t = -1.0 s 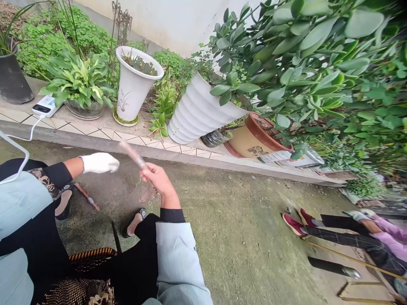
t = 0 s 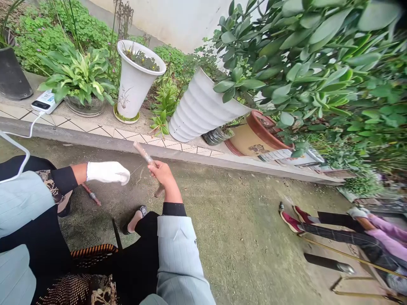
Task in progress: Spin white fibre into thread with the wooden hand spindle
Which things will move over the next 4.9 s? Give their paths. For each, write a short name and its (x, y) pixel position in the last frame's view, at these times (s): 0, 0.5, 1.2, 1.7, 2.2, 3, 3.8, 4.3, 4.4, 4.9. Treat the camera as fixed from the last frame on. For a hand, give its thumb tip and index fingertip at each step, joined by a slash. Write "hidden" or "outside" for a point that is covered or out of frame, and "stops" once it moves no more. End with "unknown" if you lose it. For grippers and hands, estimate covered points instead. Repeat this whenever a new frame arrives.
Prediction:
pale wooden hand spindle with wound thread: (150, 161) (127, 185) (127, 195) (151, 162) (150, 164) (140, 179) (133, 181) (160, 158) (160, 157) (132, 192)
thin white thread: (138, 169) (124, 174) (125, 184) (139, 168) hidden hidden hidden (140, 155) (140, 155) (127, 180)
left hand: (127, 181)/(122, 186) (124, 165)/(120, 169) (125, 175)/(120, 178) (125, 182)/(120, 186) (125, 166)/(123, 171) (124, 158)/(127, 159) (125, 179)/(123, 181) (123, 157)/(126, 158) (125, 164)/(127, 166) (125, 168)/(124, 169)
right hand: (148, 166)/(148, 167) (132, 190)/(129, 187) (133, 196)/(132, 195) (148, 166)/(148, 166) (147, 174)/(143, 171) (142, 185)/(137, 181) (135, 186)/(136, 186) (159, 162)/(158, 164) (158, 160)/(158, 163) (137, 196)/(135, 195)

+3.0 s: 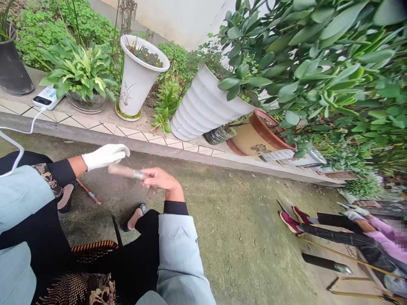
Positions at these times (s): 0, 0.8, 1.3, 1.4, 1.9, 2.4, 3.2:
pale wooden hand spindle with wound thread: (141, 176) (134, 179) (161, 156) (161, 155) (133, 190) (160, 154) (161, 153)
thin white thread: hidden hidden (141, 153) (141, 152) (128, 178) (143, 159) (143, 153)
left hand: (126, 155)/(128, 157) (126, 176)/(124, 178) (124, 154)/(127, 156) (126, 161)/(128, 163) (126, 166)/(125, 167) (127, 169)/(129, 169) (126, 162)/(128, 164)
right hand: (143, 182)/(138, 178) (136, 184)/(137, 184) (161, 159)/(160, 161) (159, 158)/(159, 161) (138, 193)/(135, 192) (158, 159)/(158, 160) (158, 158)/(157, 159)

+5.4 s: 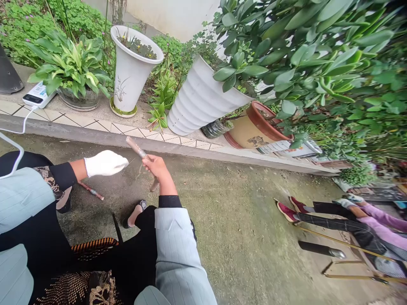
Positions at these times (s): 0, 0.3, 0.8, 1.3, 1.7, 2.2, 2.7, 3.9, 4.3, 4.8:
pale wooden hand spindle with wound thread: (144, 156) (130, 184) (162, 148) (131, 182) (165, 147) (136, 184) (157, 153) (162, 155) (125, 198) (153, 154)
thin white thread: (134, 159) (126, 176) (142, 158) (126, 169) (142, 152) (141, 153) (140, 155) (143, 166) (123, 172) (140, 161)
left hand: (124, 167)/(122, 167) (124, 168)/(122, 170) (125, 171)/(124, 175) (120, 158)/(120, 161) (124, 165)/(123, 169) (124, 166)/(120, 167) (127, 165)/(123, 168) (127, 181)/(122, 185) (121, 151)/(120, 155) (127, 172)/(123, 176)
right hand: (142, 161)/(141, 161) (136, 187)/(134, 185) (158, 152)/(158, 154) (137, 187)/(134, 185) (163, 154)/(161, 155) (142, 186)/(140, 186) (158, 158)/(157, 158) (160, 160)/(160, 161) (134, 201)/(130, 199) (151, 159)/(151, 160)

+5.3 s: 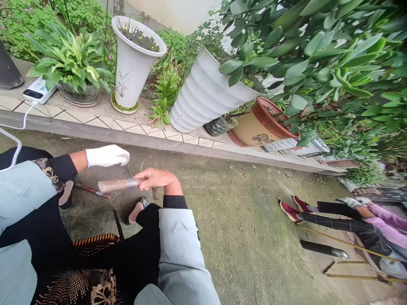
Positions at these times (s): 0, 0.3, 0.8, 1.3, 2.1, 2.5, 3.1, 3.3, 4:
pale wooden hand spindle with wound thread: (135, 183) (181, 143) (134, 181) (152, 165) (138, 172) (157, 151) (144, 163) (168, 147) (144, 159)
reddish-brown stick bobbin: (94, 191) (94, 192) (95, 204) (96, 204) (96, 204) (97, 205) (97, 205) (99, 204) (108, 208)
thin white thread: (130, 170) (152, 151) (126, 161) hidden hidden (143, 162) (145, 157) (146, 155) hidden
left hand: (126, 163)/(123, 166) (127, 168)/(127, 174) (119, 145)/(119, 148) (121, 155)/(118, 159) (127, 158)/(124, 163) (130, 175)/(125, 179) (126, 156)/(124, 160) (129, 167)/(125, 172) (126, 154)/(124, 159)
right hand: (141, 187)/(136, 184) (178, 147)/(174, 146) (139, 185)/(138, 185) (154, 172)/(147, 165) (142, 178)/(139, 176) (156, 155)/(155, 158) (146, 171)/(144, 169) (164, 153)/(163, 156) (148, 169)/(142, 165)

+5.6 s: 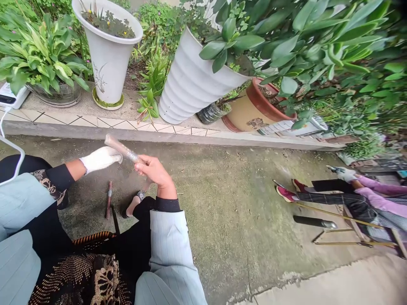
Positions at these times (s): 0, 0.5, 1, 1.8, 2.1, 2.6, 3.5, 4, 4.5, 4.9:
pale wooden hand spindle with wound thread: (133, 157) (146, 154) (145, 156) (135, 172) (153, 149) (144, 154) (143, 156) (132, 175) (143, 157) (158, 152)
reddish-brown stick bobbin: (109, 200) (112, 199) (112, 199) (112, 199) (114, 197) (116, 196) stops
thin white thread: hidden hidden hidden hidden (136, 150) (132, 158) (132, 163) (131, 162) (130, 160) (138, 154)
left hand: (121, 157)/(121, 162) (121, 173)/(118, 178) (122, 155)/(120, 159) (123, 172)/(117, 174) (124, 161)/(121, 167) (121, 165)/(117, 170) (124, 173)/(118, 178) (124, 165)/(121, 170) (120, 165)/(116, 169) (123, 163)/(121, 168)
right hand: (134, 167)/(133, 165) (146, 160)/(147, 159) (144, 169)/(142, 165) (137, 178)/(137, 178) (151, 158)/(148, 156) (143, 160)/(144, 160) (144, 163)/(144, 163) (136, 182)/(132, 178) (144, 166)/(144, 165) (152, 162)/(149, 161)

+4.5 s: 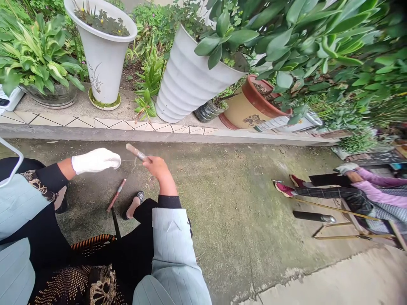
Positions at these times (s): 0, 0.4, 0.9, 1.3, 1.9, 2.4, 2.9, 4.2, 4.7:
pale wooden hand spindle with wound thread: (142, 157) (157, 150) (147, 149) (143, 166) (149, 180) (117, 201) (139, 186) (140, 154) (144, 152)
thin white thread: (129, 160) (137, 154) (134, 160) (130, 166) (126, 174) (121, 181) hidden (131, 167) (133, 166)
left hand: (119, 165)/(114, 169) (122, 163)/(119, 168) (123, 175)/(119, 180) (119, 162)/(116, 167) (119, 160)/(121, 162) (119, 165)/(121, 167) (119, 162)/(121, 165) (125, 173)/(127, 176) (125, 167)/(127, 167)
right hand: (143, 165)/(144, 165) (151, 161)/(148, 160) (147, 155)/(146, 154) (146, 173)/(146, 172) (155, 188)/(144, 183) (124, 204)/(127, 204) (141, 191)/(138, 191) (131, 162)/(135, 158) (134, 160)/(139, 157)

